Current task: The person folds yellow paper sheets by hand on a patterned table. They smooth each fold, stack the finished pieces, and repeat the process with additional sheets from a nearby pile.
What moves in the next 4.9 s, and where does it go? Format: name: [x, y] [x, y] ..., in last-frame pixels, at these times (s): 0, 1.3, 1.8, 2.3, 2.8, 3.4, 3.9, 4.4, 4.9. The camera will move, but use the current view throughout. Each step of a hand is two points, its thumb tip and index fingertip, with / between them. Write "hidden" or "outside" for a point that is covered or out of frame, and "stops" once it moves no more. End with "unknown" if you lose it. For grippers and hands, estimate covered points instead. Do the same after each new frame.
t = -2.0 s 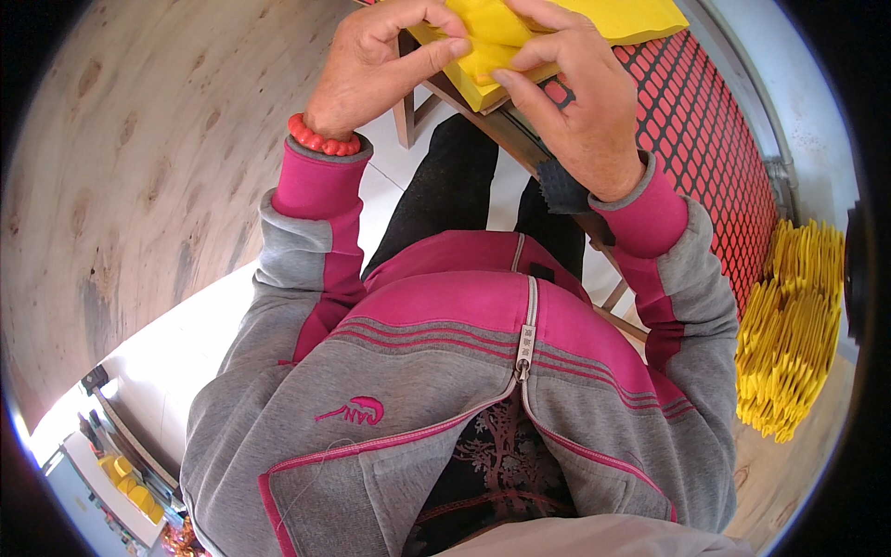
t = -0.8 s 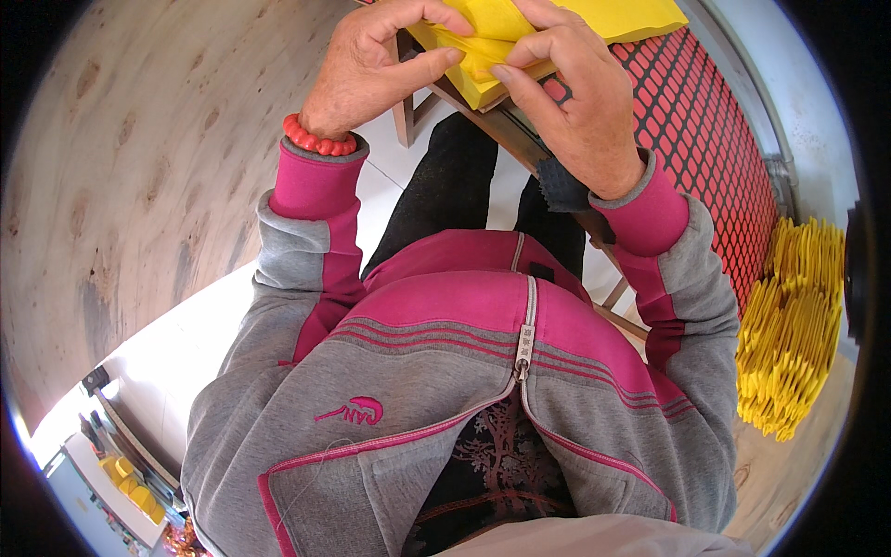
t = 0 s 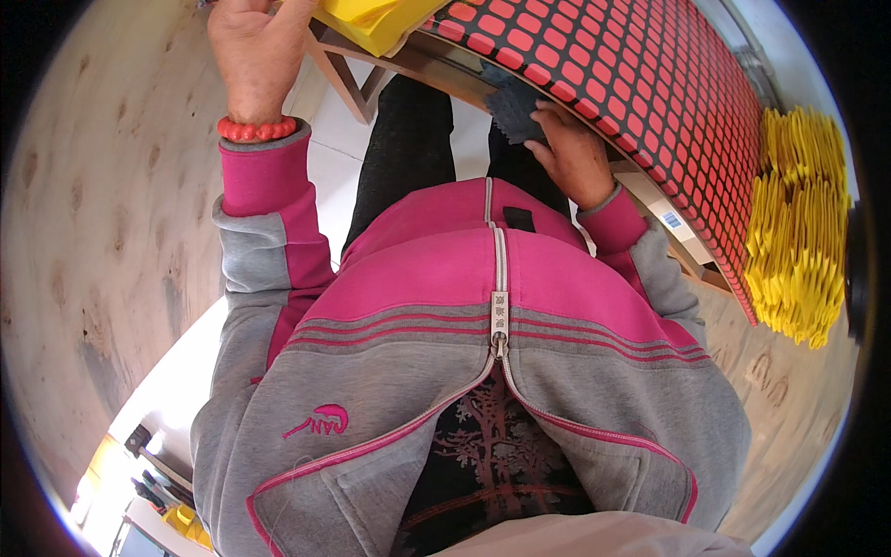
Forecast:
yellow paper sheets: [373, 14] outside outside stops
left hand: outside [312, 2]/outside [335, 4]/outside outside outside [326, 16]/outside [336, 18]/outside outside outside
right hand: [532, 137]/[534, 118] [390, 6]/outside outside [389, 0]/outside [396, 6]/outside stops

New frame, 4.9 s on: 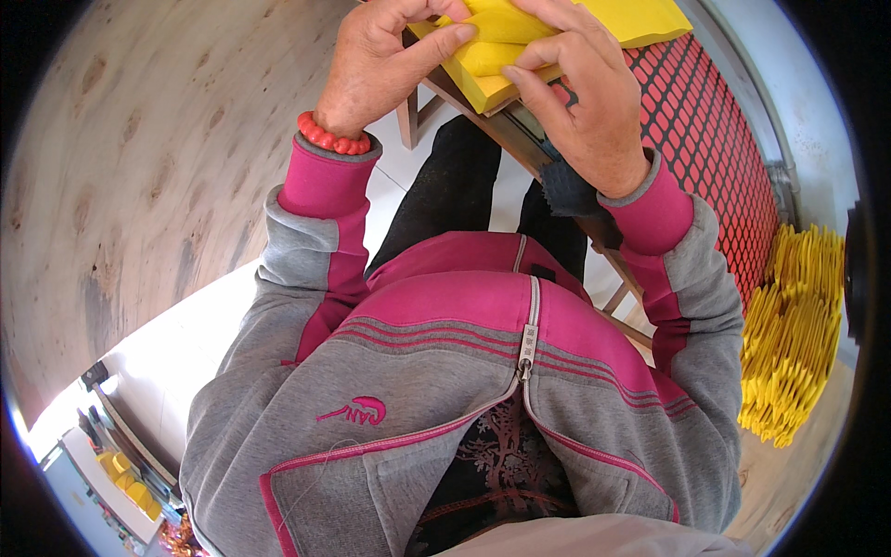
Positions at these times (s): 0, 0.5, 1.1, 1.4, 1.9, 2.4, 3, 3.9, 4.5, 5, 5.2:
yellow paper sheets: [501, 25] [500, 27] [503, 24] [511, 32] [545, 17] [550, 13] [508, 16] [501, 22] stops
left hand: [463, 36]/[461, 28] [463, 38]/[462, 30] [457, 51]/[469, 43] [463, 38]/[455, 37] [442, 17]/[442, 10] [449, 37]/[471, 39] [445, 41]/[465, 39] [447, 42]/[463, 39] [448, 46]/[462, 38] [456, 46]/[465, 37] [456, 45]/[464, 38]
right hand: [518, 73]/[534, 59] [518, 73]/[531, 62] [515, 70]/[533, 55] [514, 123]/[530, 100] [566, 197]/[572, 185] [545, 217]/[550, 204] [517, 73]/[525, 58] [518, 73]/[533, 59] [519, 72]/[536, 60] unknown

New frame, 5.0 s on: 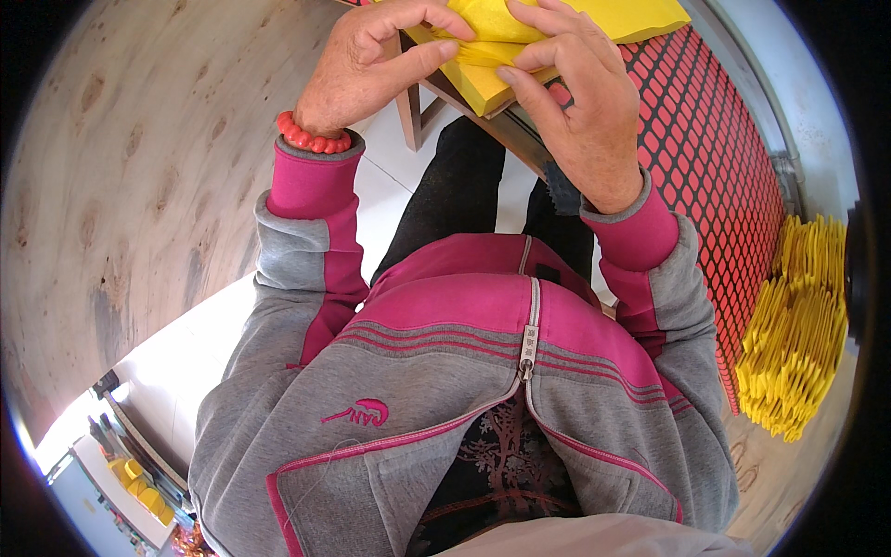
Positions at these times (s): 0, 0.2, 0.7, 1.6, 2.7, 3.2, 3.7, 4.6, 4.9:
yellow paper sheets: [496, 24] [496, 24] [498, 24] [531, 24] [533, 21] [539, 20] [533, 17] [497, 17] [504, 16]
left hand: [452, 49]/[462, 40] [452, 48]/[460, 41] [457, 56]/[460, 44] [435, 40]/[440, 32] [443, 48]/[448, 35] [457, 49]/[454, 38] [443, 29]/[441, 18] [440, 50]/[441, 39] [441, 35]/[442, 25]

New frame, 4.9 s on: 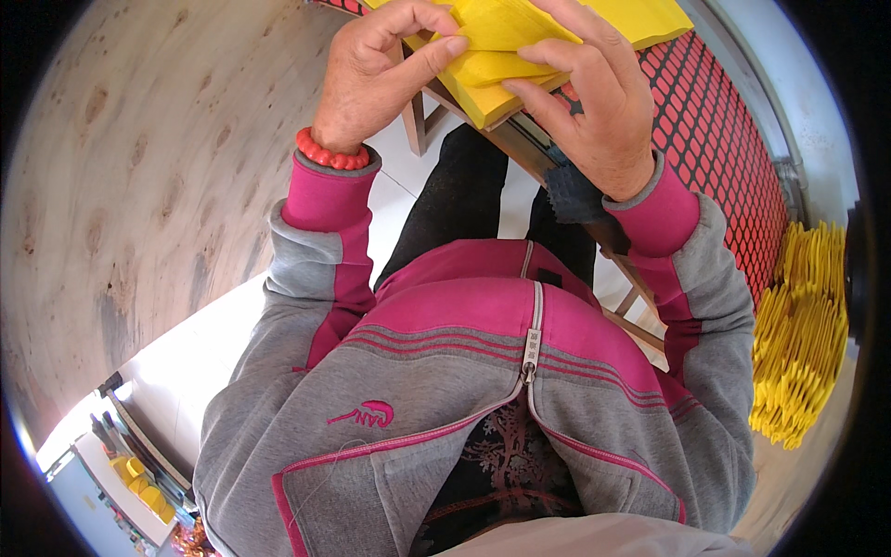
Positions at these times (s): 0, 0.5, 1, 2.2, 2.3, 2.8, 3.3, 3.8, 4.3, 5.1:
yellow paper sheets: [504, 28] [499, 29] [503, 30] [499, 30] [498, 30] [496, 30] [497, 32] [504, 31] [521, 22] [530, 14]
left hand: [442, 47]/[442, 37] [439, 47]/[445, 42] [428, 63]/[448, 49] [443, 60]/[451, 49] [443, 60]/[450, 49] [454, 50]/[449, 52] [455, 56]/[448, 52] [464, 48]/[452, 50] [453, 42]/[445, 34] [449, 41]/[444, 33]
right hand: [521, 77]/[543, 52] [519, 82]/[534, 71] [515, 81]/[535, 69] [514, 81]/[533, 69] [514, 81]/[534, 69] [508, 86]/[529, 54] [514, 63]/[529, 49] [535, 62]/[551, 42] [505, 92]/[515, 77] [504, 83]/[519, 73]

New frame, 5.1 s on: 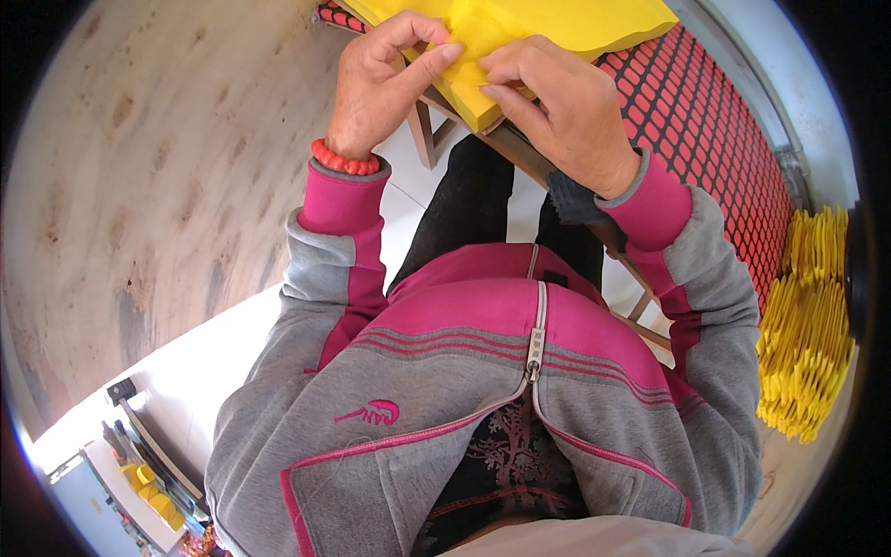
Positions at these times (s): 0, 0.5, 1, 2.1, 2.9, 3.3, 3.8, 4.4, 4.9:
yellow paper sheets: [512, 22] [499, 43] [528, 32] [497, 21] [507, 26] [525, 30] [529, 16] [523, 11] [508, 20]
left hand: [443, 53]/[438, 46] [440, 53]/[437, 44] [449, 56]/[445, 51] [445, 50]/[449, 57] [452, 46]/[452, 40] [463, 41]/[457, 9] [459, 37]/[460, 30] [455, 29]/[458, 31] [454, 27]/[460, 33]
right hand: [492, 87]/[505, 76] [517, 210]/[525, 196] [581, 205]/[589, 196] [502, 69]/[524, 65] [539, 36]/[555, 33] [564, 229]/[574, 216] [580, 212]/[583, 209] [560, 169]/[582, 165] [495, 41]/[514, 37]

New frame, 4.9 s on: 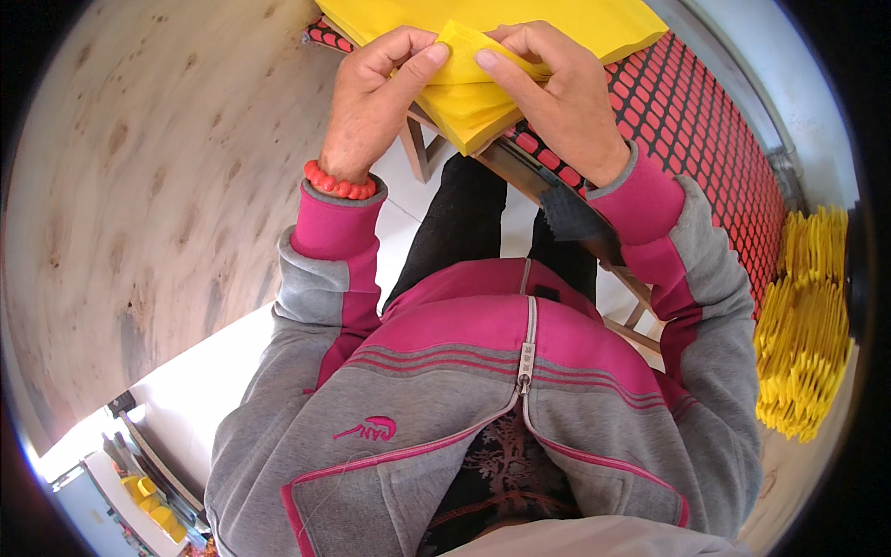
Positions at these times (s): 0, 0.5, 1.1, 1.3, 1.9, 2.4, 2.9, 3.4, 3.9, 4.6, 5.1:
yellow paper sheets: [494, 42] [490, 47] [489, 51] [485, 51] [479, 55] [478, 51] [479, 48] [476, 54] [478, 53] [504, 48] [514, 49]
left hand: [441, 51]/[447, 56] [436, 51]/[444, 56] [428, 52]/[434, 46] [424, 53]/[424, 42] [424, 59]/[426, 43] [417, 61]/[426, 46] [417, 58]/[426, 43] [417, 60]/[423, 43] [425, 68]/[425, 41] [438, 80]/[431, 35] [451, 84]/[454, 47]
right hand: [481, 64]/[501, 58] [484, 73]/[501, 55] [487, 82]/[503, 28] [489, 85]/[501, 38] [494, 93]/[514, 96] [490, 94]/[506, 79] [490, 81]/[501, 74] [491, 103]/[508, 96] [492, 115]/[505, 84] [460, 267]/[462, 259] [569, 221]/[571, 213]

